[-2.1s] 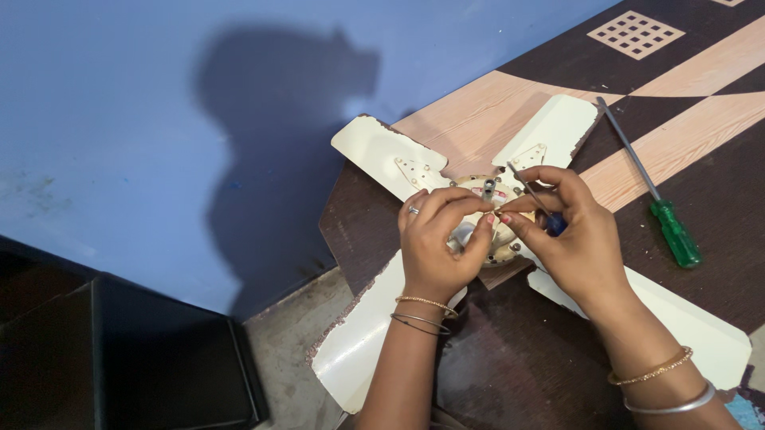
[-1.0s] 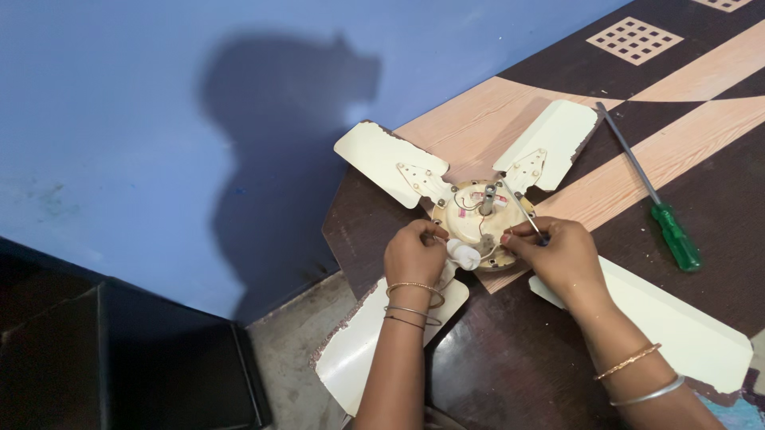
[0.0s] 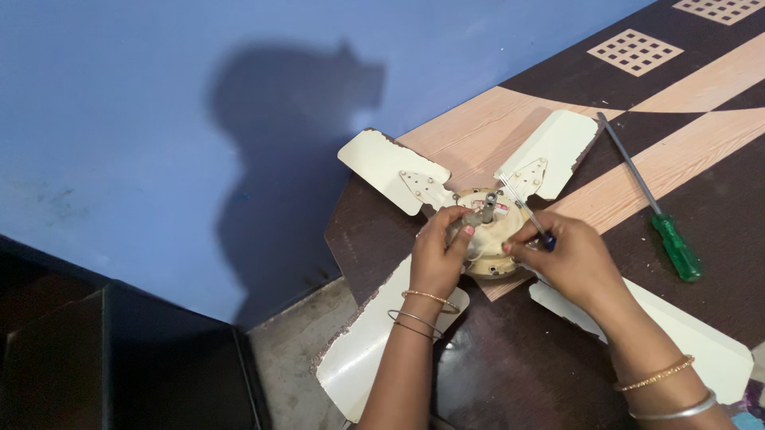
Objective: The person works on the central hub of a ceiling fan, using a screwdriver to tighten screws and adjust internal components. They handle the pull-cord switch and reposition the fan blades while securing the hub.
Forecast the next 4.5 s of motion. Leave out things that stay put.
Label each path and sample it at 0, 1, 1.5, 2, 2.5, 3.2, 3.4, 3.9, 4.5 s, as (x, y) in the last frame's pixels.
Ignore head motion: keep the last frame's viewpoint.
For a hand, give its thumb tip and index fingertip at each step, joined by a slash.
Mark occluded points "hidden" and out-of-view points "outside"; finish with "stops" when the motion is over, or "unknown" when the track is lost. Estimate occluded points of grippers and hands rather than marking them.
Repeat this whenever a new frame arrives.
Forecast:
blue-handled screwdriver: (541, 232) (555, 234) (551, 234) (542, 240) (536, 238) (537, 234) (534, 224) (521, 220) (527, 218)
left hand: (469, 229)/(464, 216) (467, 224)/(472, 213) (465, 225)/(470, 214) (453, 229)/(480, 219) (456, 229)/(476, 218) (453, 228)/(465, 215) stops
right hand: (507, 250)/(518, 247) (554, 252)/(562, 232) (548, 251)/(556, 230) (543, 248)/(550, 236) (552, 245)/(547, 235) (553, 242)/(553, 217) (541, 235)/(546, 216) (528, 234)/(546, 217) (542, 230)/(542, 212)

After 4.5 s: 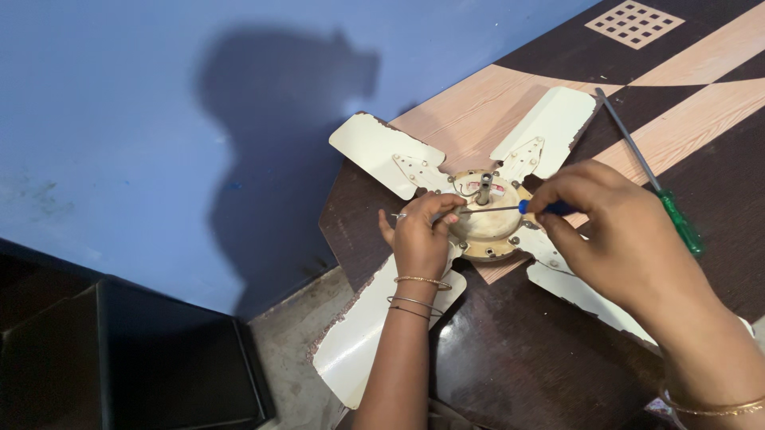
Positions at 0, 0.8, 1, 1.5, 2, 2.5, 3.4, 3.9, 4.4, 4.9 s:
right hand: (538, 219)/(537, 200) (544, 214)/(544, 197) (543, 213)/(540, 198) (535, 219)/(550, 192) (538, 223)/(541, 198) (549, 222)/(535, 207) (548, 215)/(550, 200) (545, 213)/(542, 193) (552, 214)/(546, 194) (529, 222)/(534, 208)

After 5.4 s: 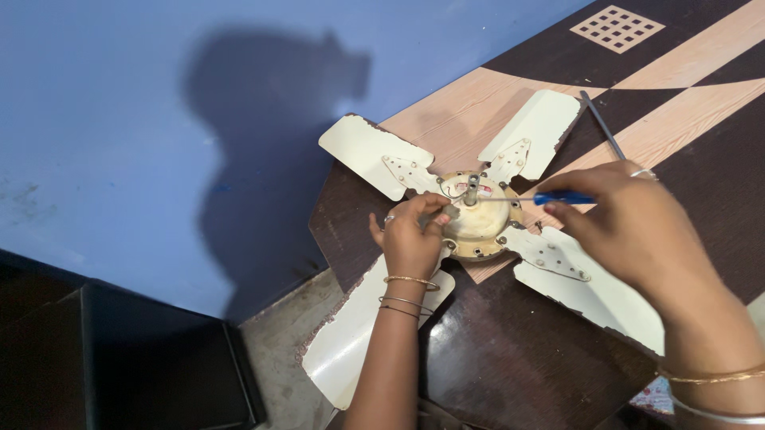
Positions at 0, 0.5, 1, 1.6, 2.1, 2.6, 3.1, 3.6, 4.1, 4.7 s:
blue-handled screwdriver: (534, 199) (574, 213) (514, 206) (515, 206) (520, 208) (521, 204) (511, 198) stops
white cylindrical capacitor with wires: hidden (459, 244) (495, 242) (495, 233) (497, 225) (497, 224) (490, 238) (481, 237) (469, 245) (473, 245)
small grey wire connector: (451, 211) (461, 210) (480, 212) (473, 213) (476, 209) (470, 208) (469, 220) (466, 219) hidden hidden
left hand: (446, 217)/(446, 204) (454, 210)/(462, 194) (483, 217)/(478, 198) (476, 211)/(478, 196) (482, 214)/(473, 193) (470, 215)/(470, 191) (465, 210)/(461, 189) (457, 195)/(460, 189) (469, 193)/(485, 191) (472, 199)/(470, 191)
right hand: (552, 210)/(552, 188) (587, 226)/(593, 205) (519, 224)/(525, 201) (516, 227)/(530, 194) (501, 226)/(505, 213) (504, 209)/(495, 195) (502, 215)/(494, 208) (491, 215)/(486, 210) (471, 228)/(479, 213) (483, 217)/(492, 216)

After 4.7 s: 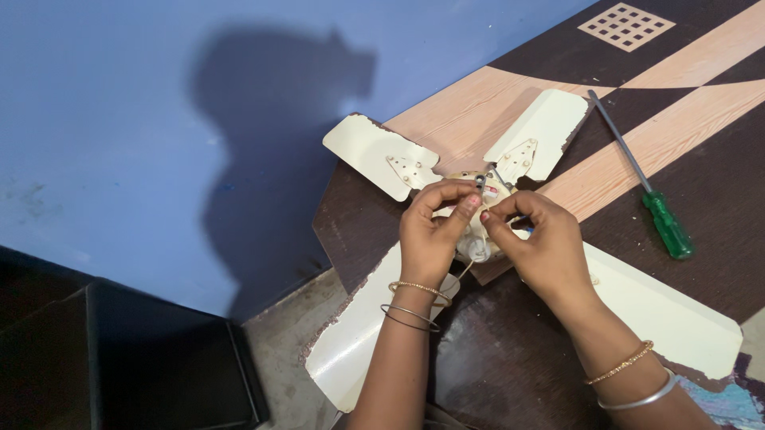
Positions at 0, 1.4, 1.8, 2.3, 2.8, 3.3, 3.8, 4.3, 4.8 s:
blue-handled screwdriver: (514, 198) (515, 193) (512, 193) (515, 191) (515, 191) (515, 192) (515, 194) (522, 213) (565, 180)
white cylindrical capacitor with wires: (476, 247) (476, 246) (478, 248) (485, 247) (486, 248) (487, 249) (488, 250) (455, 241) hidden
small grey wire connector: hidden (466, 219) (474, 220) (480, 218) (481, 219) (482, 219) (485, 221) (457, 212) (452, 216)
left hand: (474, 201)/(472, 193) (461, 226)/(461, 200) (469, 222)/(468, 207) (475, 227)/(472, 213) (475, 227)/(472, 212) (477, 227)/(475, 215) (482, 228)/(478, 214) (449, 220)/(455, 204) (440, 216)/(452, 205)
right hand: (485, 219)/(494, 218) (496, 229)/(504, 221) (493, 231)/(503, 227) (493, 231)/(505, 229) (495, 231)/(506, 229) (494, 230)/(507, 227) (492, 232)/(504, 230) (529, 228)/(533, 214) (605, 193)/(603, 181)

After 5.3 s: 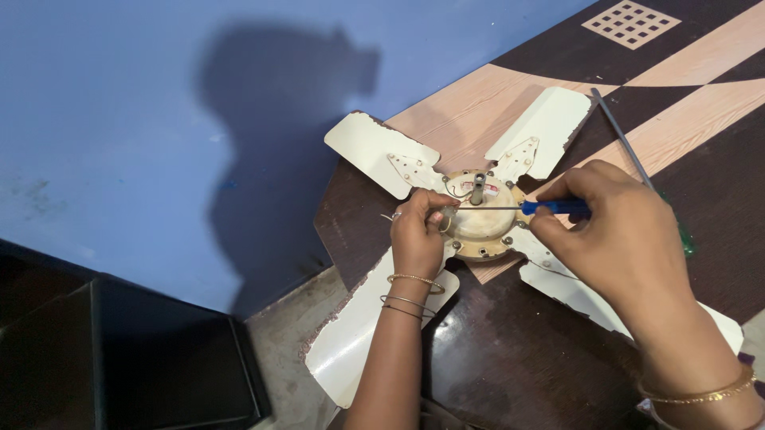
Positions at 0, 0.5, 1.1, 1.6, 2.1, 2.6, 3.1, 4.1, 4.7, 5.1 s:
right hand: (538, 218)/(551, 202) (533, 220)/(546, 206) (533, 228)/(536, 203) (522, 222)/(532, 206) (543, 226)/(540, 214) (537, 229)/(534, 218) (525, 222)/(542, 208) (521, 234)/(528, 220) (522, 223)/(529, 205) (517, 222)/(523, 211)

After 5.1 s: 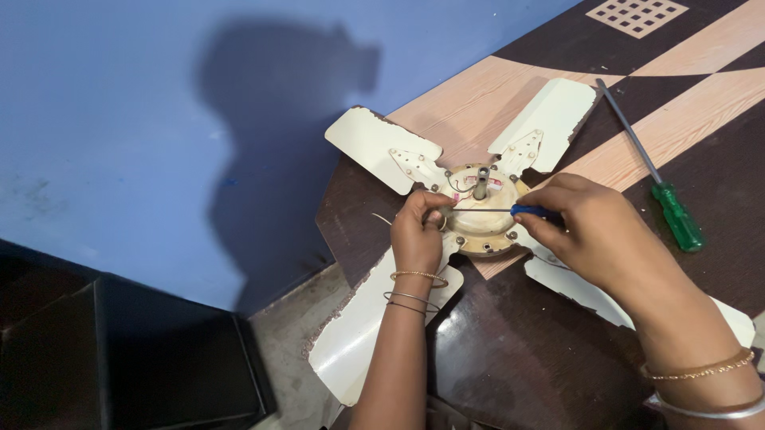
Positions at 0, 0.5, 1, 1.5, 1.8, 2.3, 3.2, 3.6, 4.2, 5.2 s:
right hand: (518, 219)/(524, 208) (537, 221)/(543, 207) (534, 225)/(536, 207) (535, 227)/(535, 209) (527, 227)/(527, 205) (543, 233)/(542, 209) (534, 230)/(548, 212) (525, 214)/(559, 216) (532, 224)/(523, 203) (537, 230)/(533, 215)

